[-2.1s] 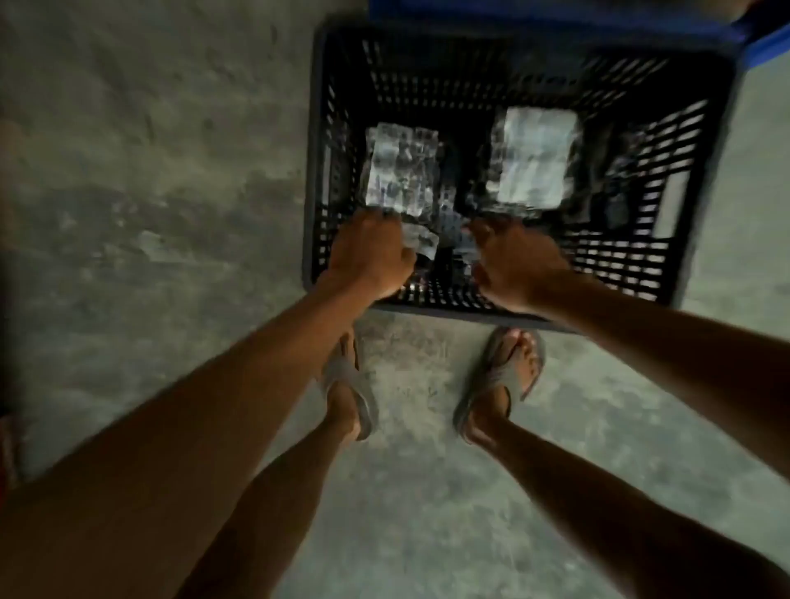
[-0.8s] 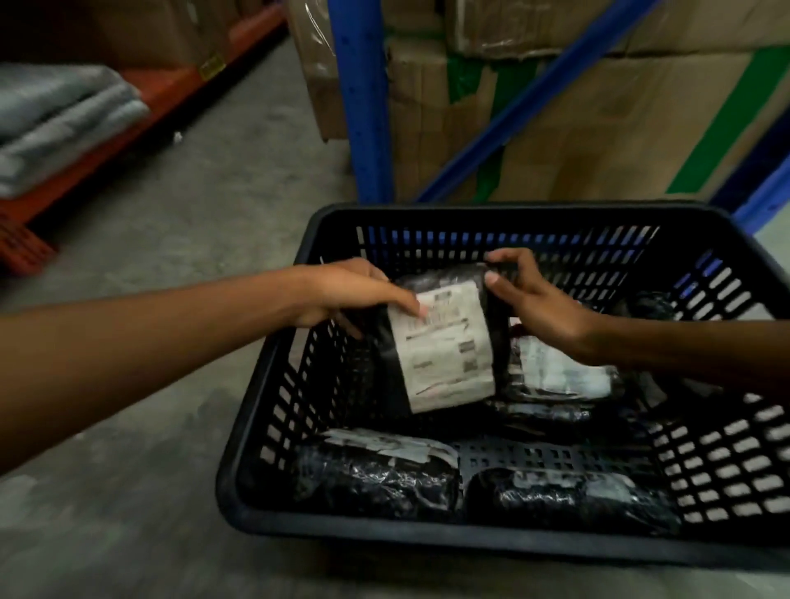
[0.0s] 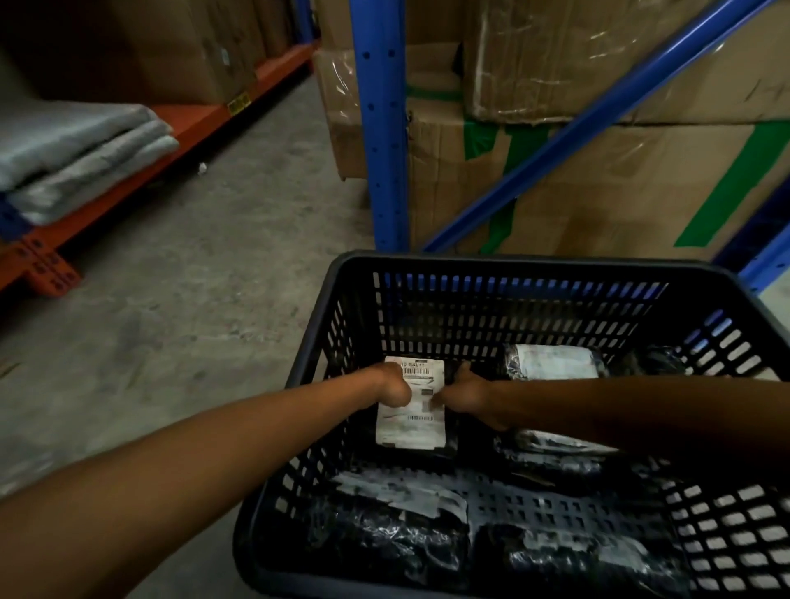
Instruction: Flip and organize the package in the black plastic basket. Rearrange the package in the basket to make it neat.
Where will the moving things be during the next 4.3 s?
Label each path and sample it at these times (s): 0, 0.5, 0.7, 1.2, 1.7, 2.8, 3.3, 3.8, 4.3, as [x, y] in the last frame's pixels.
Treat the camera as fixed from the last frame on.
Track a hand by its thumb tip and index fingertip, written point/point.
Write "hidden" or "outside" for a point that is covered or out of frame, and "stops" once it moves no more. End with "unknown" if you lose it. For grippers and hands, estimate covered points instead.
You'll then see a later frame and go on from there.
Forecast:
black package with white label: [413, 405] [366, 517] [366, 517] [366, 517] hidden hidden hidden hidden hidden
black package with white label: [393, 525] [396, 520] [402, 517] [452, 377] [413, 389] [408, 441] stops
black package with white label: [555, 383] [555, 383] [555, 383] [555, 383] [555, 383] [553, 393] [558, 342] [419, 360] [409, 375]
left hand: [404, 397]/[397, 384] [335, 551]/[367, 513] [362, 538]/[365, 503] [399, 280]/[407, 308] [394, 349]/[375, 328] [524, 446]/[531, 376] [524, 251]/[516, 276] [399, 308]/[398, 321] [396, 363]/[397, 348]
right hand: [429, 410]/[470, 358] [417, 549]/[398, 506] [416, 540]/[396, 508] [466, 354]/[465, 342] [418, 374]/[436, 377] [588, 431]/[585, 375] [640, 283]/[605, 299] [450, 348]/[446, 336] [456, 389]/[446, 350]

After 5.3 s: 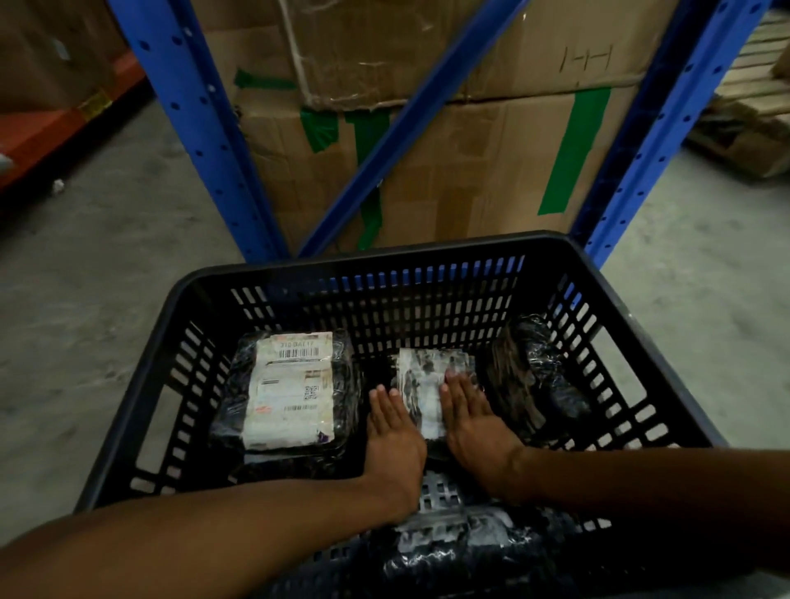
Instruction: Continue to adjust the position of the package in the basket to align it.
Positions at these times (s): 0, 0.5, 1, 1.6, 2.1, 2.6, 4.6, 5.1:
black package with white label: [432, 390] [446, 411] [438, 418] [426, 409] [440, 485] stops
black package with white label: [457, 547] [457, 547] [457, 547] [457, 547] [458, 533] [445, 404] [421, 403] [421, 403]
black package with white label: [537, 374] [537, 374] [537, 374] [537, 374] [537, 374] [537, 374] [538, 380] [489, 357]
left hand: [380, 423]/[379, 376] [424, 316]/[410, 341] [422, 375]/[408, 379] [422, 396]/[388, 375] [447, 568]/[415, 558] [384, 329]/[386, 357] [546, 418]/[523, 431] [431, 337]/[430, 327]
right hand: [462, 419]/[449, 376] [487, 332]/[470, 319] [457, 396]/[467, 362] [471, 413]/[458, 378] [489, 561]/[473, 534] [477, 400]/[467, 387] [551, 393]/[514, 377] [504, 259]/[492, 302]

